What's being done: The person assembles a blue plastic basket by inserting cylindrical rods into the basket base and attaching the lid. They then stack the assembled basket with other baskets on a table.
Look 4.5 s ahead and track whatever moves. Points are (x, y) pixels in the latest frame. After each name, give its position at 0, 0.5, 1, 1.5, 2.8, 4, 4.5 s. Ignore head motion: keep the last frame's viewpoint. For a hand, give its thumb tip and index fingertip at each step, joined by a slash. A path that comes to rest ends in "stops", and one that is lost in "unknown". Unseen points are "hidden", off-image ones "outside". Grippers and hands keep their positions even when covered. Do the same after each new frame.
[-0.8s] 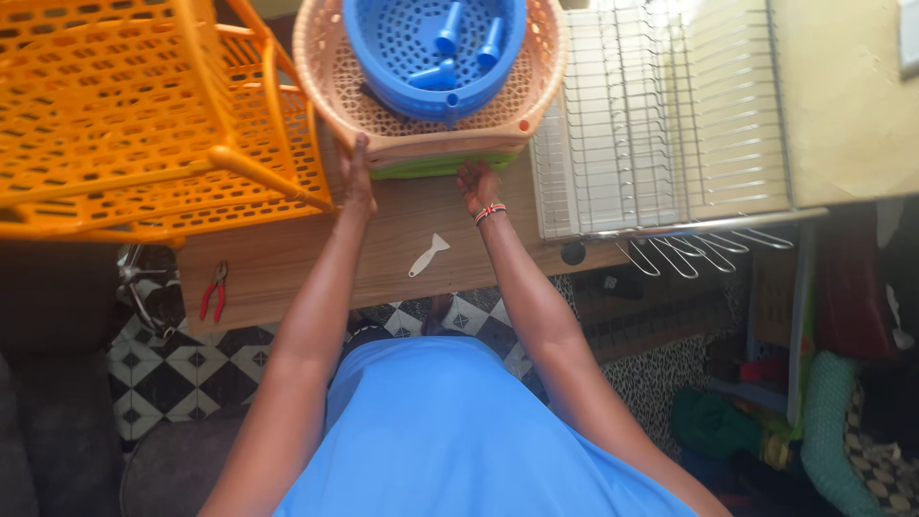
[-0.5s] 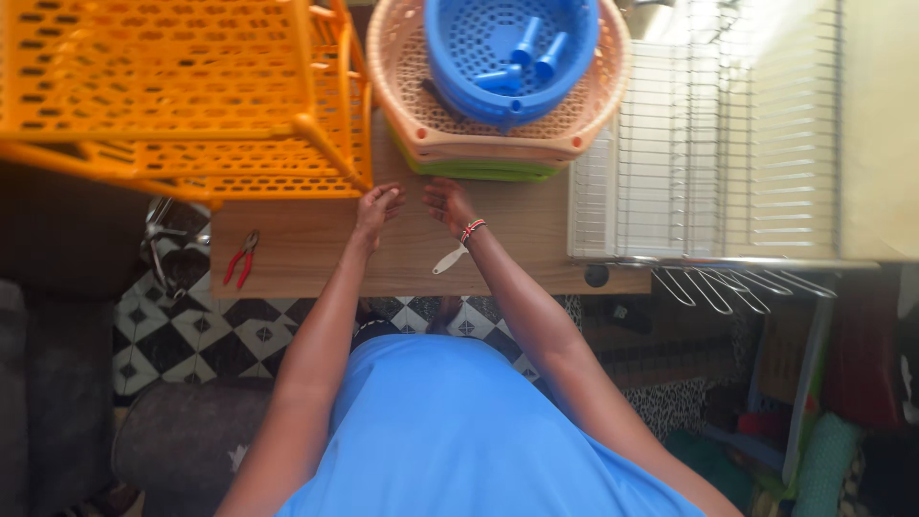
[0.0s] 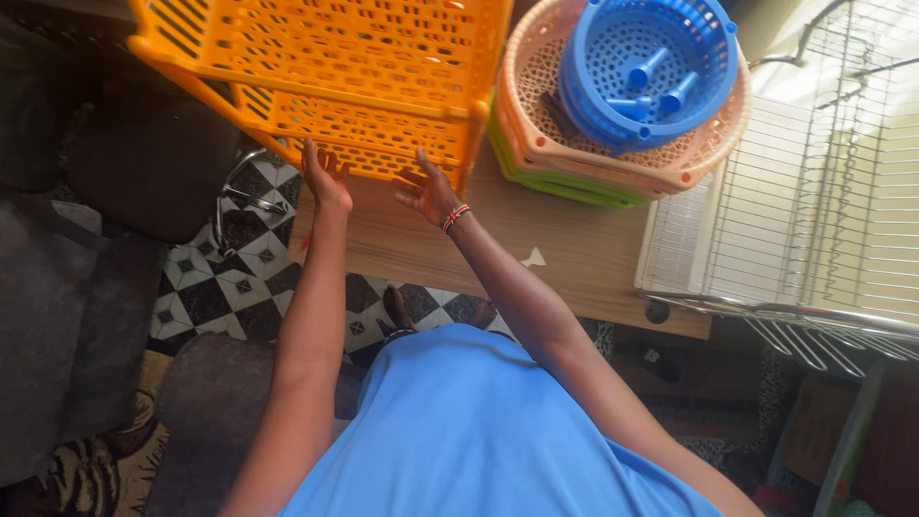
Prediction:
orange plastic tiered rack: (330, 79) (393, 75) (396, 72) (405, 67) (370, 37) stops
small white plastic scraper: (533, 258) (533, 258) (533, 258) (533, 258) (540, 276) (552, 280) (571, 165)
left hand: (307, 141)/(306, 138) (345, 131)/(310, 124) (354, 129)/(288, 116) (372, 167)/(366, 122) (505, 274)/(511, 263) (558, 286)/(555, 284) (584, 187)/(588, 180)
right hand: (421, 150)/(412, 158) (439, 138)/(436, 142) (446, 127)/(439, 141) (453, 131)/(445, 144) (545, 282)/(544, 276) (572, 274)/(563, 272) (593, 184)/(587, 172)

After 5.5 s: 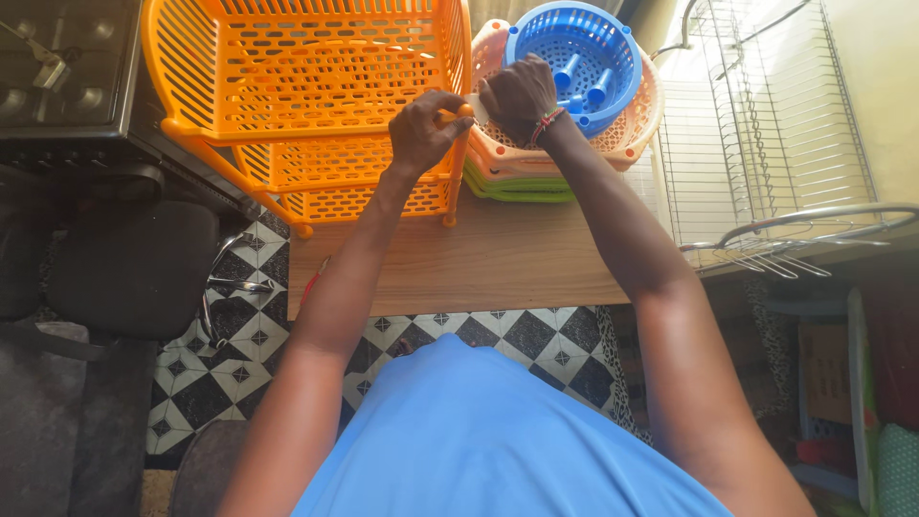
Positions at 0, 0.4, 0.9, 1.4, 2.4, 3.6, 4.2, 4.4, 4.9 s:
small white plastic scraper: (478, 106) (480, 119) (480, 71) (450, 100) (445, 142) (478, 142) (468, 148) (464, 144) (464, 113)
left hand: (471, 120)/(460, 107) (470, 118)/(460, 105) (469, 132)/(453, 109) (448, 133)/(425, 121) (434, 157)/(424, 132) (459, 149)/(455, 107) (454, 146)/(453, 117) (448, 141)/(451, 128) (456, 123)/(443, 102)
right hand: (484, 83)/(503, 105) (491, 105)/(495, 130) (489, 96)/(490, 73) (456, 51)/(471, 67) (445, 122)/(466, 139) (491, 151)/(480, 124) (479, 161)/(472, 126) (473, 162)/(471, 118) (472, 130)/(471, 89)

